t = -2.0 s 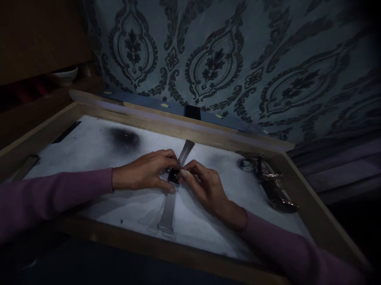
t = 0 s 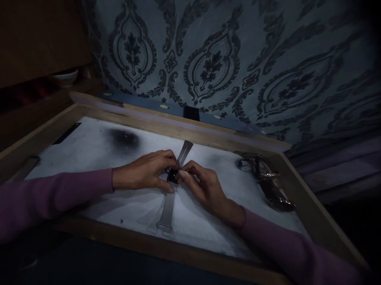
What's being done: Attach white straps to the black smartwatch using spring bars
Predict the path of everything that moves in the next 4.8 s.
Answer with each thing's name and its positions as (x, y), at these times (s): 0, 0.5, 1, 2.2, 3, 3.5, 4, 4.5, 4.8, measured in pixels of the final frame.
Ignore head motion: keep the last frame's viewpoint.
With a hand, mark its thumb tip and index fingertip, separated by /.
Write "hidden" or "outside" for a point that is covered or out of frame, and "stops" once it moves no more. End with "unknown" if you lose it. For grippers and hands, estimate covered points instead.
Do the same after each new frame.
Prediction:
black smartwatch with perforated white strap: (173, 176) (172, 175) (171, 176) (172, 175) (177, 171) (176, 174) (182, 182) (188, 191) (185, 182)
white strap with buckle: (167, 212) (167, 212) (167, 212) (167, 212) (161, 227) hidden hidden hidden (152, 156)
small metal spring bar: hidden hidden hidden hidden hidden (196, 162) (212, 167) (222, 169) (217, 171)
left hand: (175, 191)/(181, 178) (175, 191)/(180, 176) (174, 191)/(179, 176) (173, 187)/(179, 177) (170, 215)/(172, 209) (167, 162)/(177, 164) (185, 179)/(185, 175) (170, 178)/(180, 184) (176, 190)/(178, 183)
right hand: (180, 171)/(181, 180) (179, 173)/(180, 181) (176, 175)/(176, 184) (178, 171)/(180, 180) (181, 170)/(182, 178) (192, 158)/(190, 169) (219, 157)/(214, 167) (230, 157)/(222, 168) (227, 159)/(220, 169)

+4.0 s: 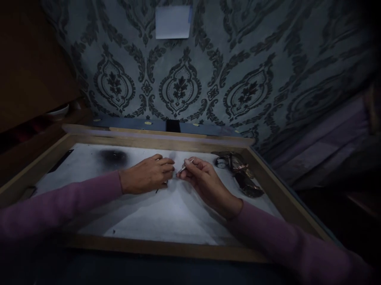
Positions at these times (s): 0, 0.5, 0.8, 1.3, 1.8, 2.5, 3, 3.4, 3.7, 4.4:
black smartwatch with perforated white strap: (165, 186) (171, 193) (169, 186) (172, 185) (169, 183) (170, 181) stops
white strap with buckle: hidden hidden (138, 169) (130, 177) stops
small metal spring bar: (182, 169) (187, 169) (184, 171) (182, 171) (179, 173) (178, 174) (177, 176) (175, 176) (176, 174) hidden
left hand: (168, 184)/(168, 180) (154, 185)/(163, 188) (161, 194)/(162, 188) (163, 194)/(166, 194) (167, 204)/(175, 182) (168, 205)/(175, 170) (169, 203)/(177, 169) stops
right hand: (183, 159)/(186, 169) (188, 158)/(189, 168) (186, 160)/(188, 169) (183, 162)/(184, 170) (181, 161)/(184, 171) (176, 169)/(178, 178) (174, 172)/(176, 180) stops

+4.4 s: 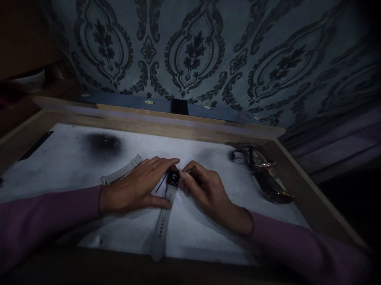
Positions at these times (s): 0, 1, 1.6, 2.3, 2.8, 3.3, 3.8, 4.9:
right hand: (180, 173)/(185, 184) (179, 172)/(183, 182) (178, 177)/(181, 187) (178, 174)/(182, 183) (176, 178)/(179, 187) (176, 173)/(181, 181) (174, 170)/(179, 177) (174, 177)/(176, 187)

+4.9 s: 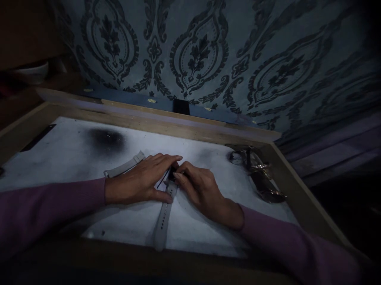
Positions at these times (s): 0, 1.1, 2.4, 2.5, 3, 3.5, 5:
right hand: (176, 173)/(178, 183) (178, 166)/(181, 173) stops

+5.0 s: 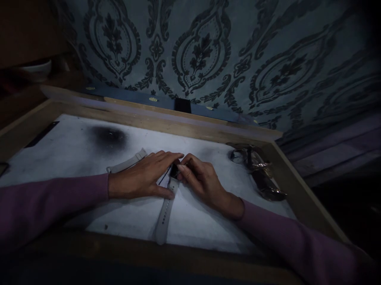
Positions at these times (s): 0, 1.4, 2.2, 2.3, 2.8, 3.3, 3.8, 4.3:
left hand: (175, 199)/(190, 158) (174, 199)/(190, 160) (174, 198)/(191, 158) (174, 198)/(191, 158) (180, 194)/(192, 160) (181, 190)/(189, 163) stops

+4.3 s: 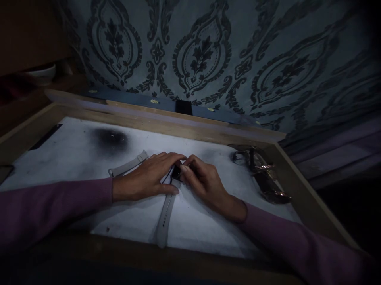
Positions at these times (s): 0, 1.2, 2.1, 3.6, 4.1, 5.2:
right hand: (181, 166)/(184, 173) (179, 172)/(182, 182) (179, 171)/(181, 179) (179, 170)/(182, 178) (182, 167)/(185, 173) (179, 170)/(181, 178)

